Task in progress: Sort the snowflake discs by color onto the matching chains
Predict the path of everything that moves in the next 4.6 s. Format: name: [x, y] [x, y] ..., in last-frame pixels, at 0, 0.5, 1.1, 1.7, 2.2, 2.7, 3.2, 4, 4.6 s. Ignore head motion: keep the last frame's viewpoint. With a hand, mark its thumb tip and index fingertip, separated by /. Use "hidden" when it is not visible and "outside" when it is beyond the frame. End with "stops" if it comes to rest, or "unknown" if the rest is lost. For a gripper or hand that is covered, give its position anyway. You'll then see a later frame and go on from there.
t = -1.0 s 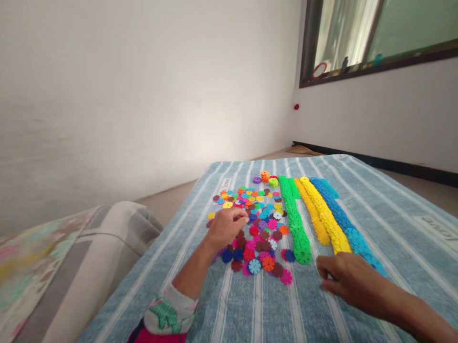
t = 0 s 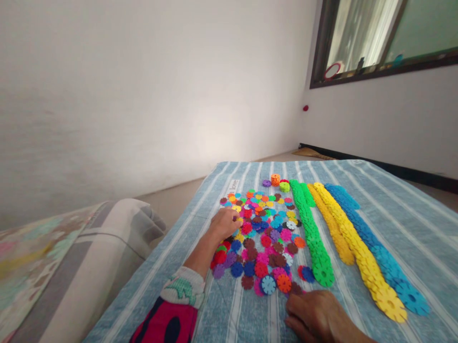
golden yellow snowflake disc: hidden [245, 220] [305, 260] [349, 252] [346, 256] hidden hidden hidden hidden
left hand: [240, 223]/[238, 224] [246, 219]/[243, 224] [304, 259]/[306, 267] [233, 224]/[236, 228] [226, 231]/[228, 227] [231, 229]/[231, 227] [225, 225]/[227, 222] [229, 219]/[230, 222] [227, 209]/[226, 216]
right hand: [291, 319]/[295, 324] [292, 307]/[298, 320] [310, 260]/[306, 269] [352, 249]/[347, 254] [347, 254]/[344, 256] [348, 260]/[345, 262] [346, 257]/[345, 259] [342, 256]/[344, 262] [338, 252]/[340, 258]

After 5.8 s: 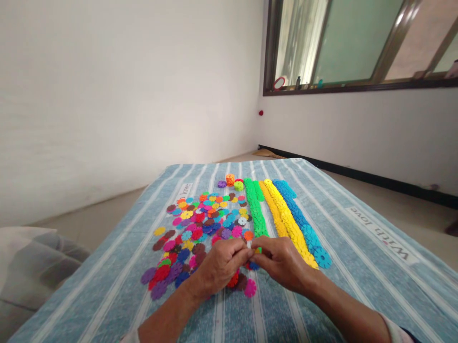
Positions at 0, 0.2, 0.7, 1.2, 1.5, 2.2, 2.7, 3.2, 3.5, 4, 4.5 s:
golden yellow snowflake disc: [254, 250] [266, 238] [286, 240] [286, 238] [286, 238] [287, 237] [286, 238] [285, 237] [283, 230] stops
left hand: [251, 250]/[245, 265] [243, 241]/[237, 257] [222, 228]/[213, 241] [224, 231]/[215, 245] [221, 231]/[214, 243] [218, 233]/[215, 242] [218, 232]/[215, 241] [268, 230]/[268, 233] [277, 231]/[278, 226] stops
right hand: [252, 255]/[251, 257] [267, 238]/[270, 245] [286, 242]/[285, 242] [285, 240]/[284, 235] [286, 240]/[284, 231] [287, 242]/[284, 229] [288, 242]/[285, 231] [286, 242]/[284, 232] [286, 240]/[284, 229] stops

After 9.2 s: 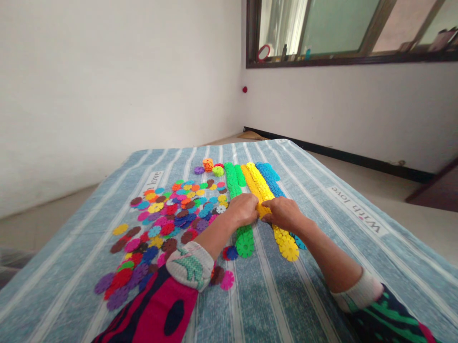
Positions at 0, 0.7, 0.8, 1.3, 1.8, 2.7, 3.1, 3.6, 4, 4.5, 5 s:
golden yellow snowflake disc: [263, 211] [264, 210] [263, 210] [263, 212] [264, 213] [262, 223] stops
light yellow snowflake disc: [155, 207] [155, 207] [155, 207] [155, 207] [155, 207] [155, 207] [155, 207] [155, 207] [155, 209] [153, 205] [226, 230]
right hand: [264, 218]/[263, 208] [264, 217]/[263, 207] [264, 218]/[263, 208] [266, 219]/[264, 208] [269, 217]/[267, 207] [213, 280]/[221, 278] [191, 342]/[204, 342] [195, 335]/[212, 336] [198, 328]/[213, 330] [187, 333]/[211, 328] [230, 237]/[232, 233]

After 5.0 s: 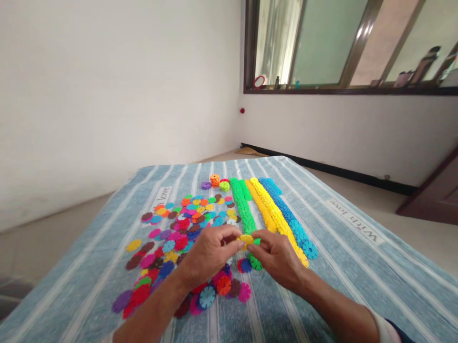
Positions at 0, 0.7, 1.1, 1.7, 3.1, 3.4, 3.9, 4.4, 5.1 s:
light yellow snowflake disc: [246, 239] [306, 263] [305, 271] stops
golden yellow snowflake disc: [170, 257] [170, 257] [170, 257] [172, 265] [172, 262] [216, 277] [236, 265] [274, 232] [279, 229]
left hand: [243, 242]/[242, 249] [236, 240]/[237, 249] [190, 218]/[193, 221] [167, 265]/[165, 270] [171, 261]/[174, 265] [214, 278]/[216, 279] [196, 269]/[201, 272] [162, 259]/[163, 259] [172, 247]/[174, 247]
right hand: [249, 246]/[249, 243] [314, 263]/[321, 272] [311, 264]/[310, 264] [231, 306]/[238, 312] [227, 308]/[233, 319] [226, 291]/[225, 287] [238, 269]/[237, 275] [272, 229]/[271, 236] [281, 230]/[278, 232]

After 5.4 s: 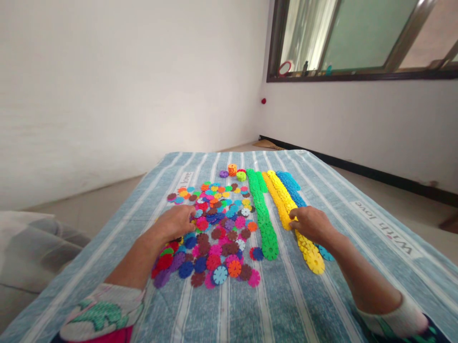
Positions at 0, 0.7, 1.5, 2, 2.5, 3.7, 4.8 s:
golden yellow snowflake disc: hidden [193, 226] [242, 232] [255, 233] [291, 221] hidden [289, 234]
left hand: [189, 226]/[193, 224] [188, 230]/[186, 231] [237, 235]/[230, 239] [254, 240]/[246, 246] [240, 227]/[235, 236] [169, 236]/[168, 243] [173, 256]/[169, 256]
right hand: [293, 223]/[291, 221] [284, 222]/[285, 225] [255, 245]/[254, 246] [260, 237]/[261, 241] [300, 219]/[295, 223] [274, 233]/[276, 238] [256, 262]/[261, 270]

